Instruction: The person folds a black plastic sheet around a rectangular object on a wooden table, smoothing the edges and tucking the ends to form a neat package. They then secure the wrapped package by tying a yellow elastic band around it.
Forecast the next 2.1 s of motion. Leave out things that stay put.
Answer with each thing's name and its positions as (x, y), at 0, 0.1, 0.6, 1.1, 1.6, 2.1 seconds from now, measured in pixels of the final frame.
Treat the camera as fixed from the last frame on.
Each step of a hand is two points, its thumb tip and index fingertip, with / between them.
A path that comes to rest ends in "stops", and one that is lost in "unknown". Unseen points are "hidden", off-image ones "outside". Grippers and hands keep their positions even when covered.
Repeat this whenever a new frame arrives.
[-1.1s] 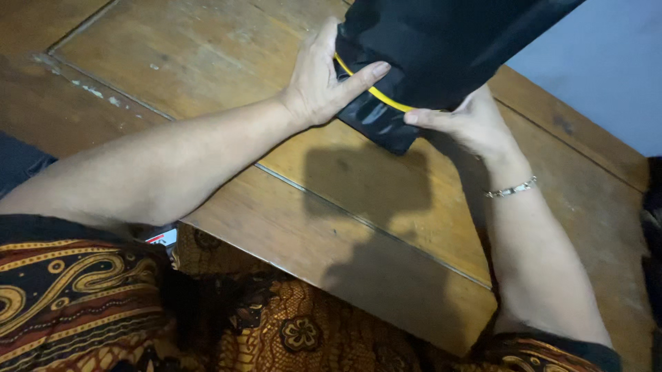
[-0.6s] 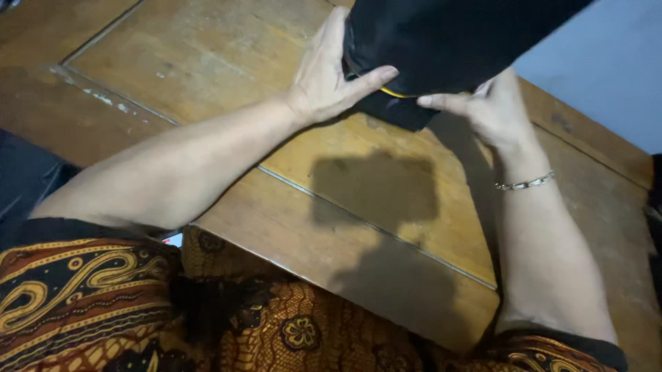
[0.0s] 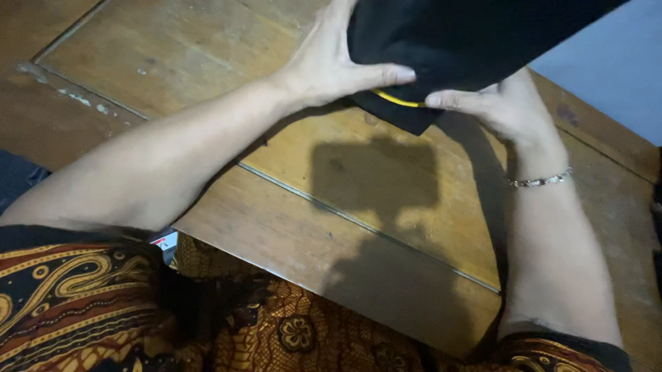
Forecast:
black plastic package with yellow band: (443, 46) (435, 50) (426, 48) (426, 47) (430, 51) (432, 43)
left hand: (410, 79)/outside (407, 56)/(389, 1) (400, 70)/(364, 31) (383, 109)/(357, 44) (386, 98)/(371, 8) (377, 88)/(371, 19)
right hand: (428, 108)/(437, 48) (424, 100)/(429, 47) (420, 102)/(422, 59) (411, 108)/(423, 56) (415, 118)/(426, 53) (412, 95)/(425, 50)

